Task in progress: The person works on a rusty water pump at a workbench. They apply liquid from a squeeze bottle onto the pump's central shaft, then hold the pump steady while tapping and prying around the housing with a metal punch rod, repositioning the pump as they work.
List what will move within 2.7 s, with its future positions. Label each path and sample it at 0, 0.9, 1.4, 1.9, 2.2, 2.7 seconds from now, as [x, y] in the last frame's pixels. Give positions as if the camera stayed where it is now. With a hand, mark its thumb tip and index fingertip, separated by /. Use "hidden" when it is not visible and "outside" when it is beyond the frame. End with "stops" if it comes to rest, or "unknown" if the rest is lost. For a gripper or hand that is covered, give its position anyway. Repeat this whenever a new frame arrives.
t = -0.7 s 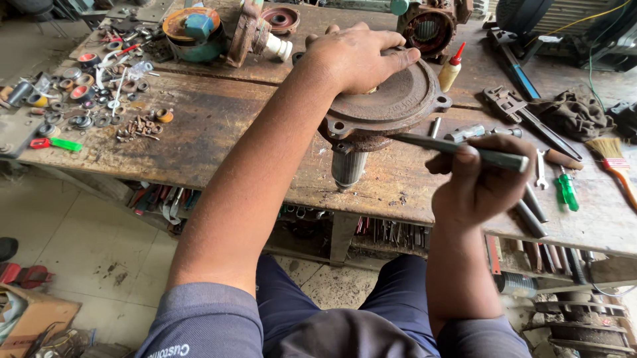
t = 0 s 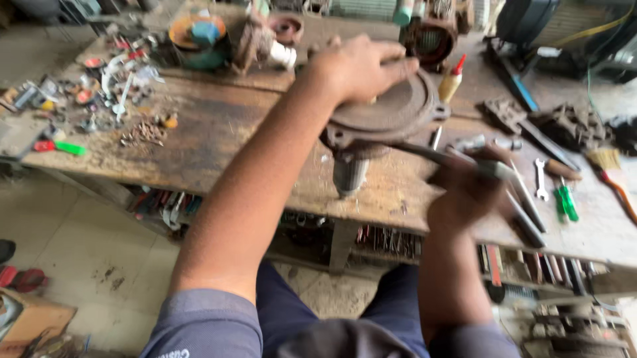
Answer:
metal punch rod: [450, 159] [467, 174] [449, 162] [470, 164] [472, 168] [451, 163]
right hand: [487, 168]/[494, 154] [457, 162]/[473, 163] [454, 159]/[473, 165] [480, 160]/[503, 159] [470, 159]/[484, 161] [461, 158]/[476, 161]

